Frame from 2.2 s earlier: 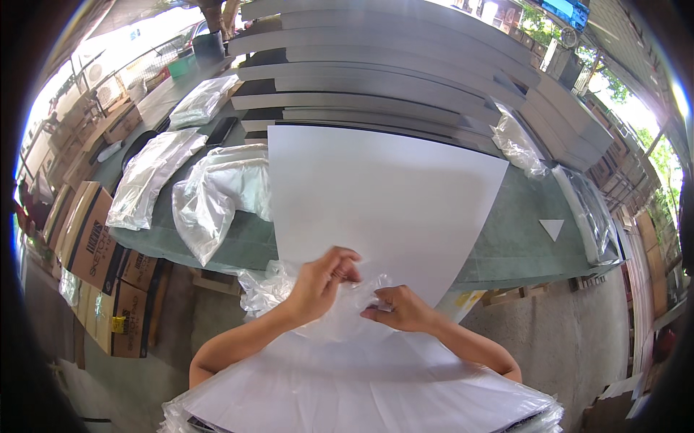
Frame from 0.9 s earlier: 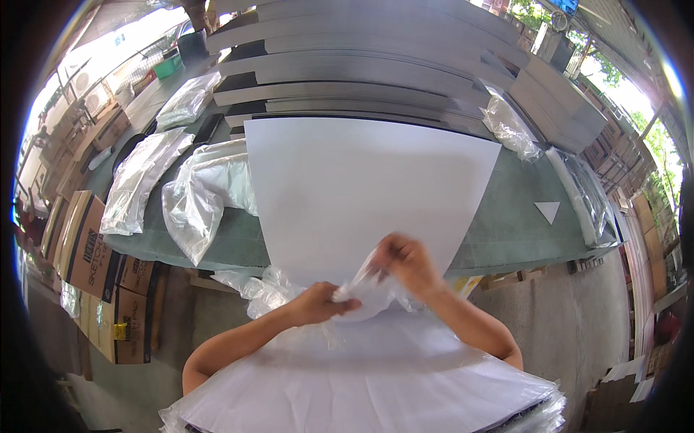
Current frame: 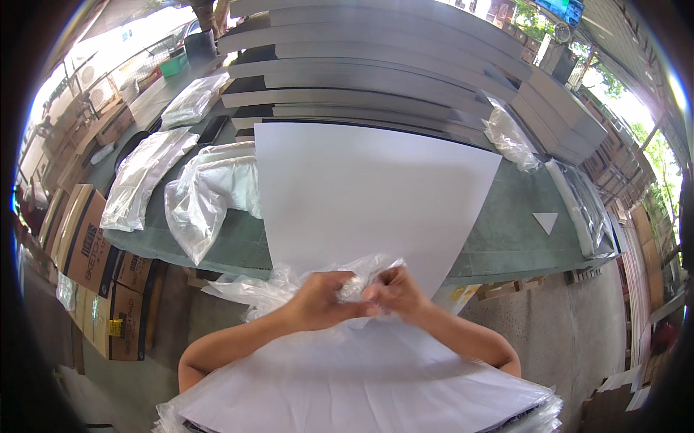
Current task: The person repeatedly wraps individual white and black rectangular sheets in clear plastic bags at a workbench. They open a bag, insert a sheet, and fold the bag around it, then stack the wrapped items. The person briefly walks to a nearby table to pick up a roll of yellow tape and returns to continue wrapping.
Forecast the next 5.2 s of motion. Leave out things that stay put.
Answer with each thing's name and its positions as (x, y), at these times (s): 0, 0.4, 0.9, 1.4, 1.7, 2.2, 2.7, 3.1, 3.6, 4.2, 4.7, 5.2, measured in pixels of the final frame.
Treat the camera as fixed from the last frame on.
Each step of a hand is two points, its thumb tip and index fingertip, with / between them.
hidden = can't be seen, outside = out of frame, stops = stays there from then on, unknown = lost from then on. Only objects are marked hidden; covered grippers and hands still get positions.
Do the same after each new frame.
white and black sheet: (371, 206) (371, 206) (371, 206) (371, 206) (371, 206) (371, 206) (371, 206) (371, 206) (371, 206) (377, 222) (368, 276) (356, 377)
clear plastic bag: (363, 281) (359, 290) (323, 299) (366, 301) (351, 284) (370, 320) (399, 276) (343, 295) (387, 289) (398, 149) (369, 275) (356, 377)
bunch of clear plastic bags: (258, 292) (257, 291) (230, 274) (227, 262) (223, 261) (243, 261) (244, 255) (209, 245) (232, 282) (232, 253) (227, 282) (245, 318)
left hand: (364, 302)/(355, 293) (354, 297)/(351, 294) (364, 322)/(362, 298) (342, 306)/(348, 301) (295, 290)/(296, 286) (277, 333)/(300, 316) (277, 321)/(285, 313) (246, 278)/(245, 275) (254, 291)/(254, 284) (233, 154)/(249, 129) (256, 301)/(259, 290) (273, 312)/(270, 297)
right hand: (364, 279)/(371, 297) (378, 285)/(375, 296) (403, 295)/(402, 274) (368, 336)/(369, 334) (393, 309)/(390, 304) (442, 309)/(434, 307) (470, 258)/(466, 236) (419, 339)/(431, 329) (502, 220)/(499, 206) (512, 190)/(504, 165) (435, 301)/(430, 299) (459, 301)/(453, 300)

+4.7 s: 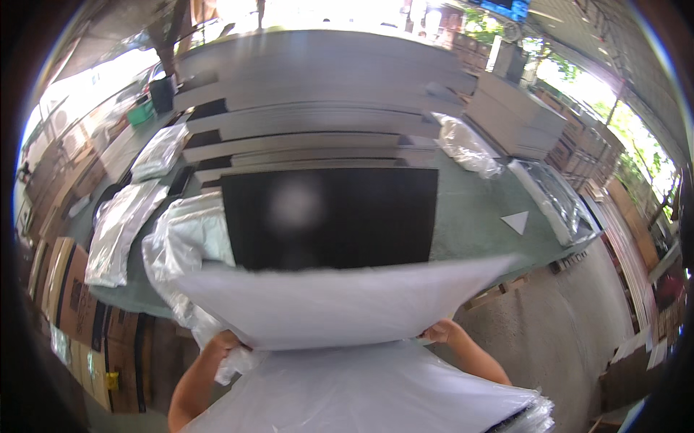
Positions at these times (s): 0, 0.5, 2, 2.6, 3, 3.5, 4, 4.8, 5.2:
white and black sheet: (342, 309) (340, 402) stops
clear plastic bag: (342, 309) (340, 402) stops
clear plastic bag: hidden hidden (323, 321) (332, 335) (304, 291) (303, 311) (351, 337) (346, 301) (373, 297)
bunch of clear plastic bags: (211, 330) (232, 362) (245, 351) (239, 348) (249, 343) (184, 322) (221, 310) (210, 296) (242, 268)
left hand: (241, 345)/(243, 335) (257, 354)/(253, 340) (309, 300)/(314, 294) (336, 324)/(334, 297) (228, 297)/(237, 302) (263, 323)/(257, 300) (326, 339)/(332, 338) (265, 338)/(262, 331) (280, 363)/(283, 356)
right hand: (417, 321)/(412, 319) (437, 318)/(432, 317) (352, 316)/(350, 314) (341, 304)/(342, 318) (401, 268)/(399, 276) (367, 324)/(357, 329) (373, 325)/(363, 307) (418, 301)/(417, 289) (439, 267)/(438, 260)

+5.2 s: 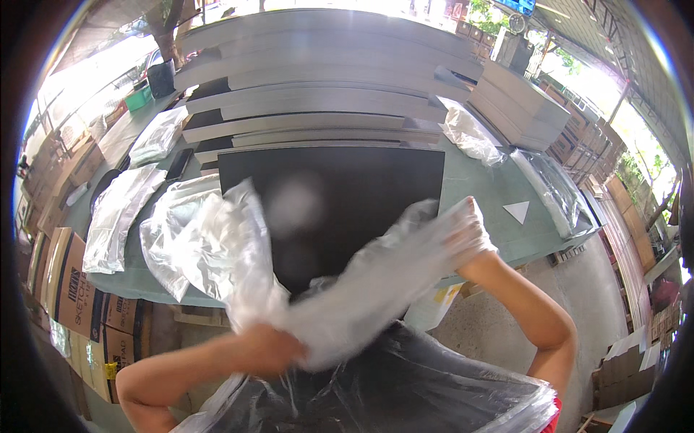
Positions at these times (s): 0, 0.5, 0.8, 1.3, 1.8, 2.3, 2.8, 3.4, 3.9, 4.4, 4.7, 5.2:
white and black sheet: (331, 222) (331, 222) (331, 222) (307, 262) (318, 287) (335, 274) (360, 360) (345, 395) (338, 390) stops
clear plastic bag: (374, 281) (334, 272) (266, 210) (270, 235) (301, 278) (336, 271) (359, 360) (344, 395) (338, 390) stops
clear plastic bag: hidden hidden hidden hidden hidden hidden hidden hidden (297, 311) (318, 310) (326, 311) (371, 301)
bunch of clear plastic bags: (239, 254) (238, 275) (219, 289) (229, 308) (241, 316) (224, 361) (215, 320) (231, 316) (243, 308) (238, 330) (230, 332) (239, 339)
left hand: (280, 352)/(282, 344) (247, 347)/(240, 341) (175, 209)/(176, 179) (201, 241)/(199, 191) (199, 257)/(204, 221) (238, 319)/(240, 311) (277, 341)/(271, 338) (319, 373)/(325, 366) (284, 260)/(284, 265) (306, 299)/(305, 292) (314, 295)/(307, 301) (293, 358)/(292, 346)
right hand: (438, 252)/(437, 245) (453, 212)/(449, 198) (435, 190)/(426, 155) (479, 211)/(468, 178) (486, 243)/(481, 227) (434, 303)/(421, 296) (406, 314)/(403, 316) (395, 382)/(366, 367) (341, 323)/(342, 324) (369, 327)/(359, 309) (366, 310)/(365, 284) (426, 246)/(420, 249)

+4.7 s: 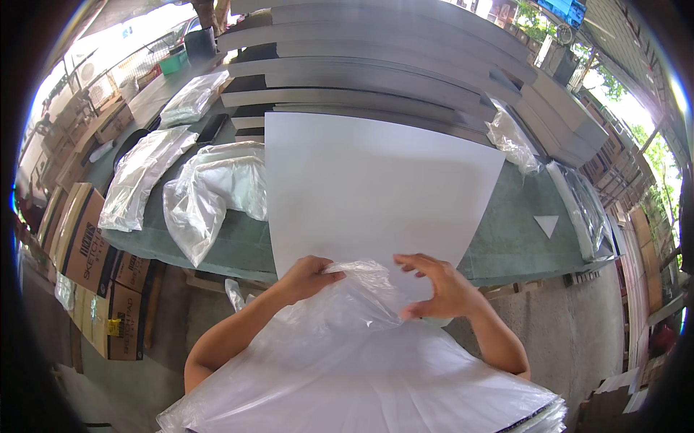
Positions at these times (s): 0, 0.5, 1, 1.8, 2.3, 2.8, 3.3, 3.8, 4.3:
white and black sheet: (375, 200) (375, 200) (375, 200) (375, 200) (375, 200) (375, 200) (375, 200) (375, 200) (372, 218)
clear plastic bag: (352, 294) (399, 292) (376, 289) (386, 291) (393, 300) (393, 285) (364, 281) (354, 163) (369, 178)
bunch of clear plastic bags: (249, 301) (253, 307) (258, 299) (261, 281) (257, 286) (260, 252) (225, 240) (233, 246) (228, 246)
left hand: (344, 276)/(335, 280) (307, 336)/(309, 324) (363, 300)/(357, 297) (359, 282)/(364, 295) (310, 346)/(308, 333) (286, 323)/(287, 315) (253, 284)/(255, 275) (223, 160)/(229, 136) (239, 152)/(255, 119)
right hand: (397, 301)/(400, 274) (465, 246)/(459, 248) (390, 277)/(397, 291) (385, 328)/(379, 336) (448, 297)/(443, 281) (472, 268)/(471, 249) (448, 328)/(446, 319) (493, 198)/(490, 157) (533, 209)/(535, 183)

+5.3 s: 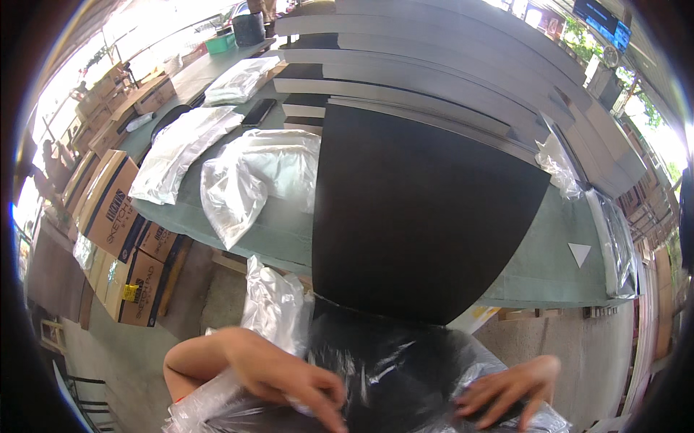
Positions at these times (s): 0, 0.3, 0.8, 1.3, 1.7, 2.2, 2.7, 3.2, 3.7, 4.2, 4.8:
white and black sheet: (385, 379) (378, 379) (403, 395) stops
clear plastic bag: (385, 379) (378, 379) (403, 395) stops
clear plastic bag: hidden hidden (381, 260) (385, 266) (392, 263) (380, 266) (373, 291) (380, 292) (391, 284) (383, 294) (399, 299)
left hand: (290, 409)/(334, 409) (342, 316)/(359, 316) (376, 261)/(378, 251) (363, 235)/(350, 222) (375, 252)/(357, 233) (408, 301)/(401, 296) (204, 231)/(206, 224) (368, 290)/(364, 290) (393, 315)/(380, 304) (400, 318)/(395, 308) (403, 309)/(391, 296)
right hand: (514, 416)/(475, 410) (416, 350)/(412, 337) (438, 291)/(427, 290) (432, 300)/(425, 291) (441, 276)/(434, 276) (424, 286)/(420, 288) (484, 280)/(480, 278) (462, 294)/(450, 317) (417, 295)/(411, 298) (420, 296)/(409, 302) (418, 297)/(412, 297)

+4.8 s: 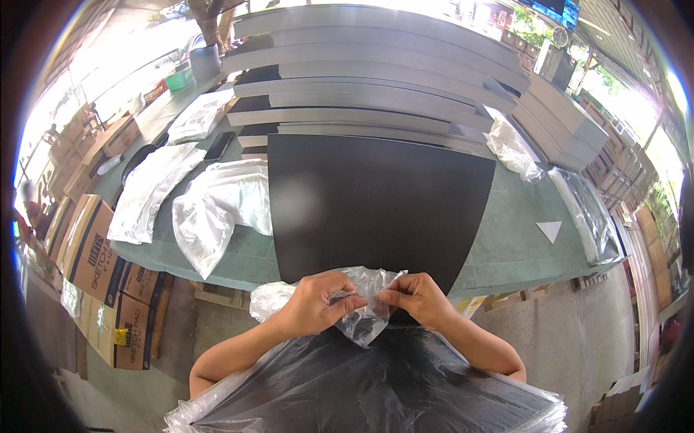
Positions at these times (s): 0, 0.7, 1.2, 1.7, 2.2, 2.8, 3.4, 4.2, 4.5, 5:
white and black sheet: (375, 216) (375, 216) (375, 216) (375, 216) (375, 216) (375, 216) (370, 236) (377, 254) (387, 271) (377, 364)
clear plastic bag: (363, 301) (355, 278) (363, 337) (367, 293) (393, 264) (353, 242) (381, 181) (382, 201) (395, 253) (381, 360)
left hand: (366, 309)/(355, 299) (373, 340)/(368, 315) (337, 323)/(349, 327) (277, 290)/(273, 285) (280, 288)/(287, 280) (233, 266)/(233, 263) (255, 181)/(271, 143) (234, 210)/(248, 177) (243, 272)/(260, 278) (262, 388)/(287, 350)
right hand: (381, 297)/(377, 299) (409, 312)/(408, 289) (399, 361)/(384, 364) (439, 333)/(444, 324) (456, 276)/(456, 261) (486, 231)/(480, 211) (513, 200)/(506, 168) (537, 239)/(532, 222) (479, 297)/(471, 289) (499, 292)/(495, 288)

